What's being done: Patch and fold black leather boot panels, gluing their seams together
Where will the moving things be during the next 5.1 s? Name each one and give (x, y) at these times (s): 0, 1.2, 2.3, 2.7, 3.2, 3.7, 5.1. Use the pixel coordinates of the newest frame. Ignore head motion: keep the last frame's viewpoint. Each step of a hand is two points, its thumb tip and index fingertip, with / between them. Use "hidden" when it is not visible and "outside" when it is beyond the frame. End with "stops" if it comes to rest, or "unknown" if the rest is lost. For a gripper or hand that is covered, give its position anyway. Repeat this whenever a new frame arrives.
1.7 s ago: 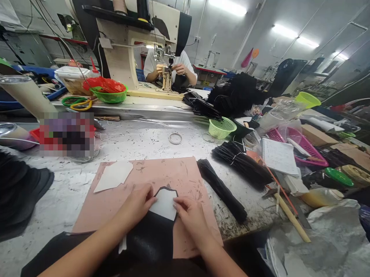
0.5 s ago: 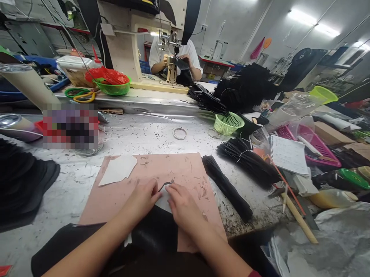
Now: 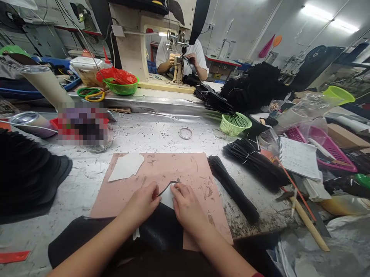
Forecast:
black leather boot panel: (136, 231) (128, 238) (144, 218) stops
white reinforcement patch: (168, 196) (175, 192) stops
white reinforcement patch: (126, 166) (126, 166) (125, 170) (101, 161) (101, 210) (104, 244) (105, 228)
left hand: (158, 196)/(155, 198) (128, 250)/(141, 225) (121, 184)/(121, 183) (93, 157)/(94, 157) (77, 211)/(91, 211) (103, 248)/(120, 230) (96, 252)/(110, 228)
right hand: (176, 197)/(168, 186) (197, 188)/(193, 176) (131, 185)/(133, 185) (135, 184)/(131, 185) (117, 199)/(122, 203) (111, 251)/(112, 244) (95, 262)/(90, 252)

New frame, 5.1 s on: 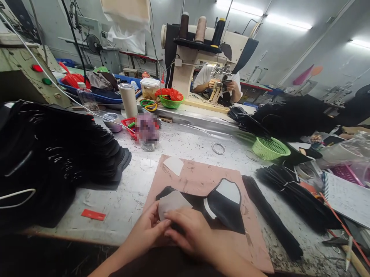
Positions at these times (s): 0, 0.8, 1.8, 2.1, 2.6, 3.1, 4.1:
left hand: (171, 219)/(171, 207) (166, 213)/(164, 216) (163, 208)/(166, 213) (164, 207)/(166, 212) (164, 207)/(166, 212) (165, 207)/(167, 212) (166, 209)/(163, 206)
right hand: (171, 226)/(166, 218) (183, 201)/(181, 202) (184, 195)/(181, 194) (184, 195)/(182, 194) (183, 196)/(183, 192) (186, 194)/(183, 191) (175, 217)/(181, 197)

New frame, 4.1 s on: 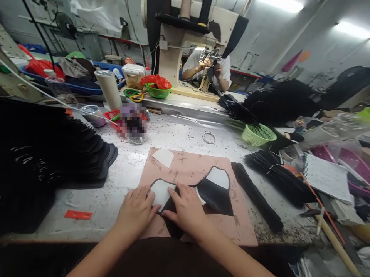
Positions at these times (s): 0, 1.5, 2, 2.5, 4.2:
black leather boot panel: (195, 200) (195, 200) (195, 200) (195, 200) (191, 156)
white reinforcement patch: (161, 192) (176, 174) (176, 174) (176, 174) hidden
stack of white patches: (164, 158) (164, 158) (164, 158) hidden (159, 151)
black zipper strip: hidden (266, 179) (254, 185) (238, 194) (201, 199)
left hand: (156, 203)/(152, 201) (255, 189)/(254, 179) (264, 185)/(259, 178) unknown
right hand: (165, 210)/(170, 190) (302, 175)/(291, 176) unknown

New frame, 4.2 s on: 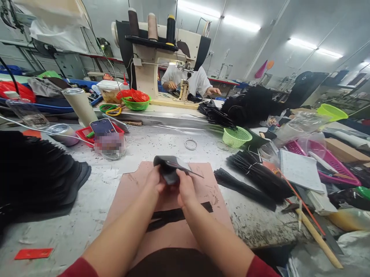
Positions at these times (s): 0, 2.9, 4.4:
black leather boot panel: (169, 168) (166, 189) (170, 189)
left hand: (164, 159)/(170, 162) (161, 240)/(161, 216) (173, 240)/(169, 215)

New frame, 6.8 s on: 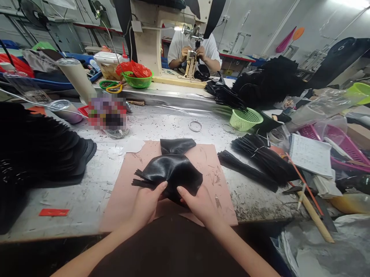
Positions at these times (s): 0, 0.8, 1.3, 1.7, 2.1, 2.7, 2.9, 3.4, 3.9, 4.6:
left hand: (171, 180)/(169, 182) (175, 183)/(167, 193) (176, 183)/(169, 191) (180, 189)/(175, 180) (180, 188)/(178, 186) (181, 191)/(177, 182) (181, 191)/(177, 180) (185, 191)/(181, 186) (185, 194)/(183, 186) (184, 195)/(179, 186)
right hand: (178, 187)/(178, 188) (180, 186)/(178, 186) (181, 186)/(179, 187) (182, 187)/(180, 185) (183, 190)/(181, 185) (185, 190)/(184, 192) (183, 192)/(182, 193) (187, 201)/(186, 197) (189, 201)/(188, 202) (189, 194)/(189, 195)

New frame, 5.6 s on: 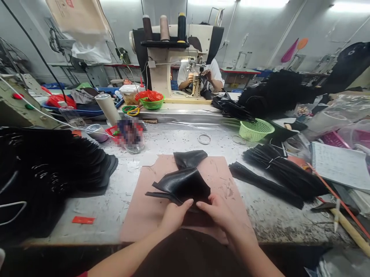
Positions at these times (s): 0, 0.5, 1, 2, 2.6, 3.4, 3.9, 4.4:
black leather boot panel: (185, 178) (200, 169) stops
black zipper strip: (176, 200) (202, 194) (201, 198) stops
slim white pen: (336, 215) (336, 199) (283, 194) (214, 191) stops
left hand: (193, 200)/(191, 201) (203, 209)/(208, 212) (200, 208)/(205, 210) (202, 212)/(204, 215) stops
right hand: (196, 201)/(196, 203) (297, 195)/(299, 197) (263, 192)/(262, 193) (218, 198)/(213, 205) stops

